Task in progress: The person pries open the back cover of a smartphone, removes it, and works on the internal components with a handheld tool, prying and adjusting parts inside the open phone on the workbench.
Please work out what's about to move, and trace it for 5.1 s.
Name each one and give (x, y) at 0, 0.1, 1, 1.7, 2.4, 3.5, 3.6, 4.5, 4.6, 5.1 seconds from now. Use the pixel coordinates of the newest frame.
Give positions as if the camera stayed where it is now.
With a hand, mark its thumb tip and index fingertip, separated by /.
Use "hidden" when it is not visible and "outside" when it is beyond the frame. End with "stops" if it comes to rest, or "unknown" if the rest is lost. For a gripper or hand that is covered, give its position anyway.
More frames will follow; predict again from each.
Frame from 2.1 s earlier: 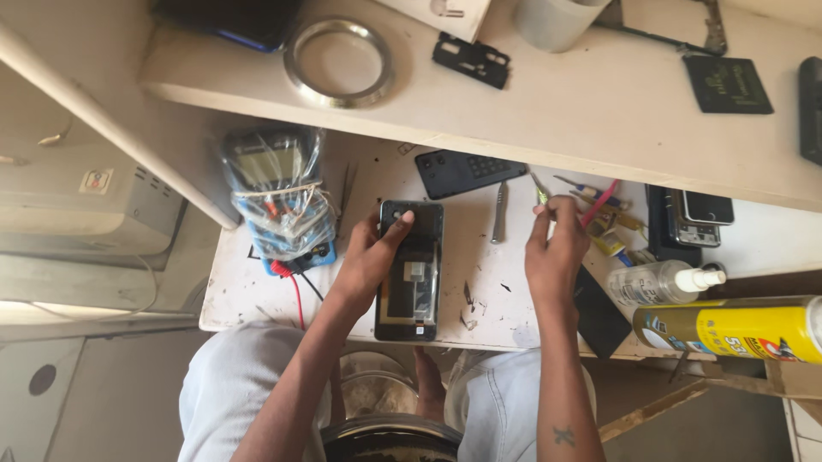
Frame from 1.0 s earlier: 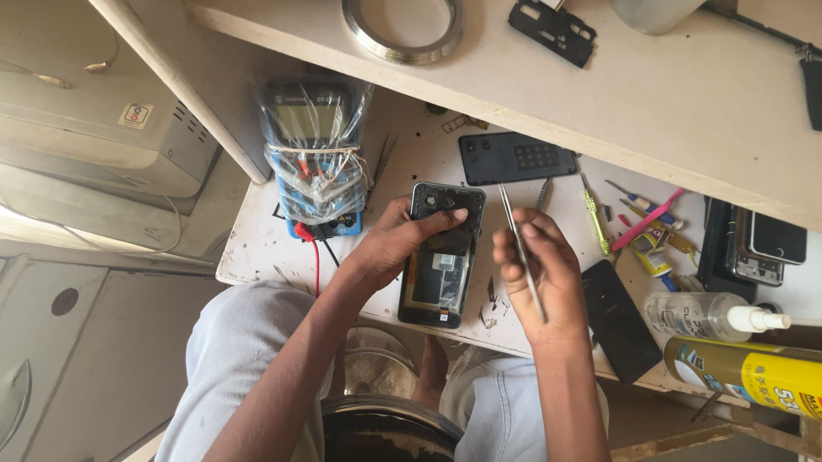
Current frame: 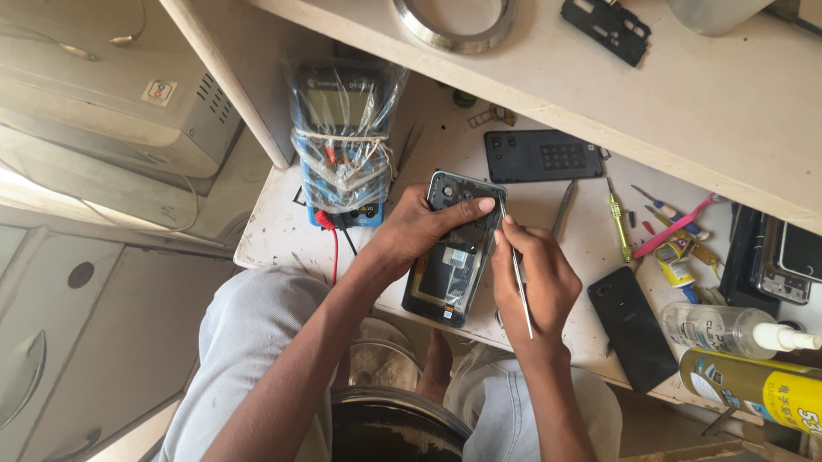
opened black smartphone: (453, 249) (453, 249) (455, 246) (461, 257) (457, 261) (457, 255) (454, 250) (444, 257) (443, 256) (432, 262)
silver metal tweezers: (518, 272) (518, 270) (500, 272) (506, 266) (543, 254) (569, 243) (572, 254) (498, 268) stops
left hand: (485, 206)/(482, 215) (484, 206)/(478, 216) (478, 193)/(477, 207) (484, 200)/(481, 218) (485, 203)/(481, 218) (487, 202)/(481, 214) (481, 200)/(472, 214) (473, 205)/(465, 220) (472, 205)/(468, 215) (462, 211)/(457, 222)
right hand: (500, 236)/(508, 225) (498, 237)/(507, 226) (489, 240)/(495, 230) (493, 232)/(501, 224) (522, 225)/(524, 219) (568, 217)/(553, 221) (550, 227)/(541, 228) (483, 238)/(493, 223) (482, 235)/(491, 222) (478, 233)/(488, 224)

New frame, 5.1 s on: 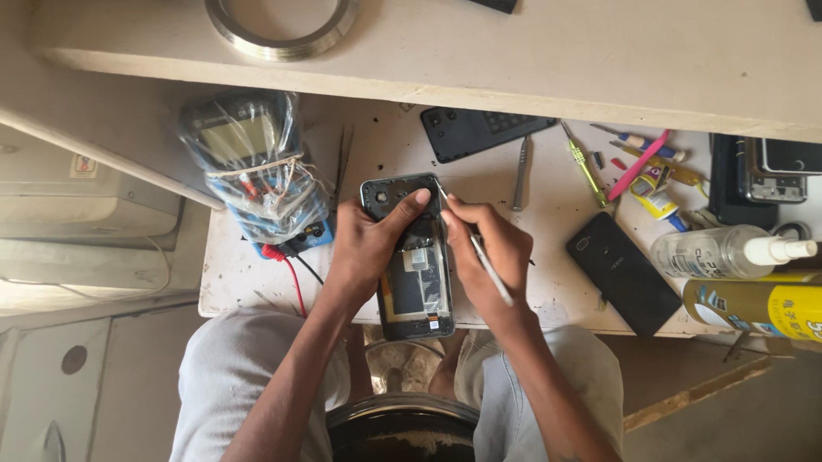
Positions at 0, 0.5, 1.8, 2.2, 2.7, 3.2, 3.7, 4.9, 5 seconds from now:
opened black smartphone: (408, 257) (418, 276) (419, 252) stops
silver metal tweezers: (474, 243) (488, 226) (478, 251) (472, 250) (472, 248) (468, 248) (465, 247) (518, 202) (524, 202)
left hand: (424, 198)/(424, 209) (444, 218)/(438, 227) (435, 203)/(438, 209) (437, 203)/(438, 210) (438, 202)/(436, 211) (441, 202)/(436, 217) (442, 201)/(440, 215) (445, 203)/(439, 210) (447, 205)/(441, 213)
right hand: (446, 216)/(453, 204) (460, 207)/(447, 211) (454, 226)/(457, 202) (449, 225)/(452, 204) (450, 223)/(450, 201) (445, 220)/(450, 201) (446, 218)/(447, 195) (517, 182)/(494, 173) (521, 183)/(500, 170)

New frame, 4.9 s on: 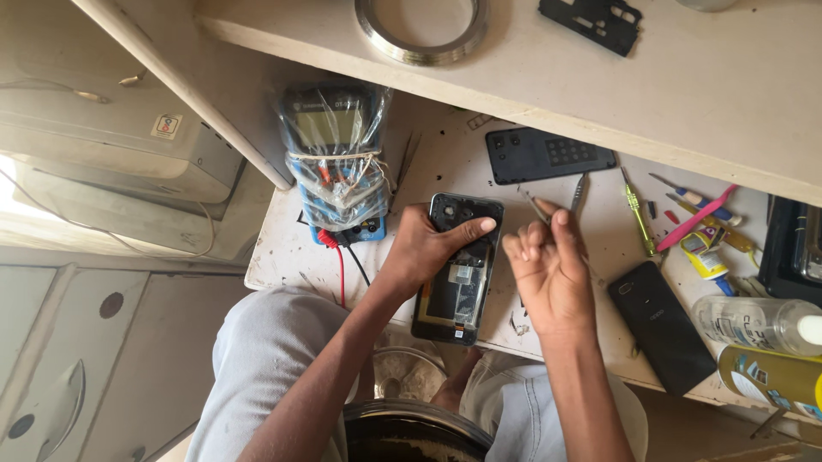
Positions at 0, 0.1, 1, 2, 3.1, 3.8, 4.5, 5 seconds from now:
opened black smartphone: (457, 269) (457, 269) (454, 263) (469, 241) (471, 209) (443, 181) (439, 187) (439, 189)
silver metal tweezers: (561, 237) (568, 238) (543, 253) (579, 248) (560, 245) (517, 286) (509, 287) (506, 285)
left hand: (488, 224)/(479, 231) (490, 227)/(481, 233) (470, 197)/(468, 198) (445, 179)/(441, 199) (488, 237)/(490, 222) (473, 210)/(473, 190) (473, 217)/(476, 202) (471, 217)/(474, 200)
right hand: (564, 217)/(542, 204) (568, 219)/(548, 202) (518, 228)/(521, 204) (557, 220)/(553, 206) (537, 219)/(529, 199) (496, 265)/(504, 237) (489, 261)/(490, 237) (487, 258)/(487, 235)

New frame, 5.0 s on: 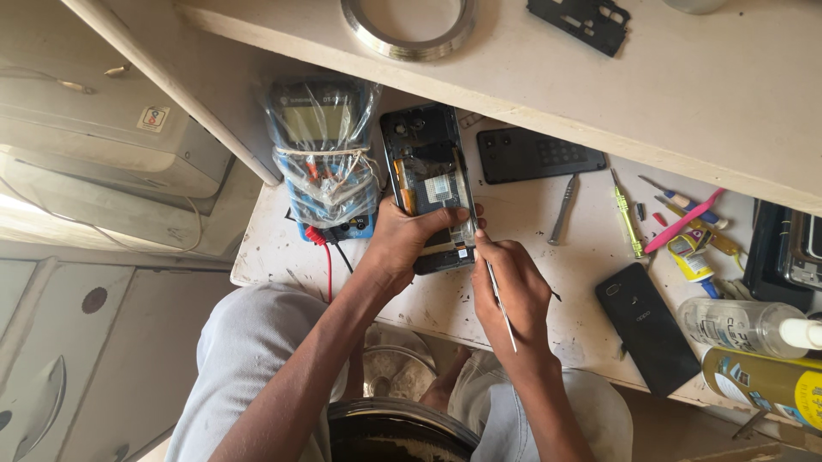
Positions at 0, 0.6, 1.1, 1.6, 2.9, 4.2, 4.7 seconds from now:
silver metal tweezers: (495, 285) (499, 288) (502, 286) (502, 284) (516, 303) (502, 300) (548, 296)
right hand: (476, 258)/(477, 234) (483, 261)/(483, 237) (482, 258)/(483, 235) (482, 256)/(483, 235) (493, 270)/(497, 253) (483, 269)/(486, 253) (516, 261)/(517, 252)

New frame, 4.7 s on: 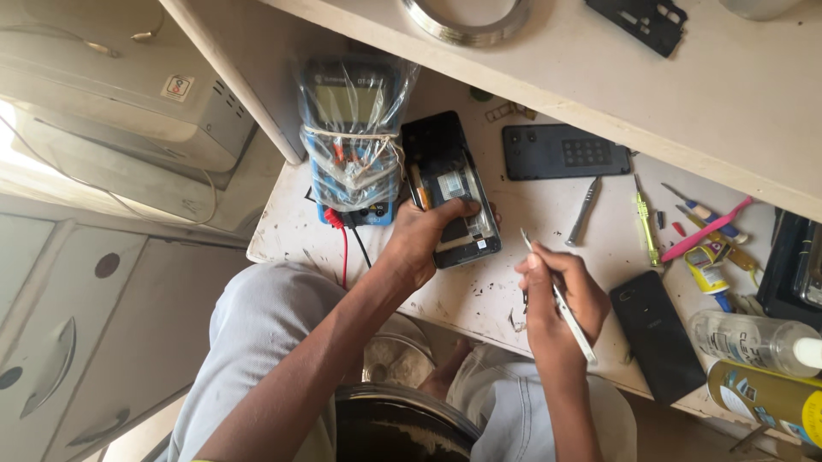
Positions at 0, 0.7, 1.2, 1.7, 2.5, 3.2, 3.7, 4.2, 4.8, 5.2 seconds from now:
silver metal tweezers: (559, 298) (523, 306) (518, 299) (529, 293) (552, 294) (522, 309) (517, 299) (518, 284) (521, 304) (505, 297)
right hand: (529, 260)/(530, 252) (499, 268)/(507, 258) (495, 267)/(501, 256) (503, 260)/(504, 250) (523, 261)/(518, 253) (495, 272)/(500, 257) (488, 267)/(493, 251) (491, 253)/(491, 239) (494, 271)/(499, 255) (487, 265)/(494, 251)

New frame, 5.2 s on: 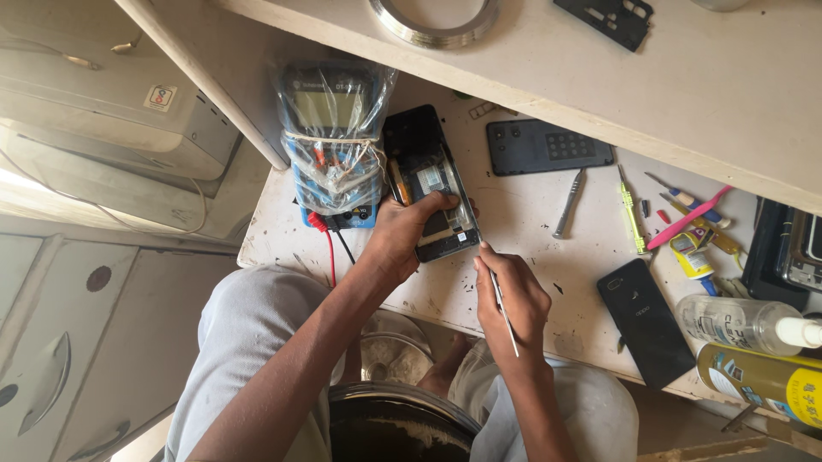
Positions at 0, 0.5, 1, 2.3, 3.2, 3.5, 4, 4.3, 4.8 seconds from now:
opened black smartphone: (432, 184) (431, 183) (438, 180) (437, 179) (452, 185) (439, 183) (447, 176) (458, 188) (452, 183)
silver metal tweezers: (497, 291) (537, 276) (507, 275) (535, 271) (494, 268) (534, 274) (557, 264) (568, 264) (544, 309)
left hand: (449, 200)/(456, 193) (450, 202)/(458, 193) (463, 208)/(460, 208) (461, 206)/(458, 206) (472, 214)/(466, 227) (462, 206)/(465, 202) (474, 221)/(477, 214) (488, 247)/(490, 223) (486, 238)/(486, 222)
right hand: (479, 260)/(484, 246) (510, 247)/(507, 233) (485, 240)/(492, 236) (508, 244)/(517, 237) (491, 249)/(502, 247) (503, 241)/(502, 236) (522, 236)/(511, 230) (536, 233)/(526, 226) (524, 266)/(530, 248)

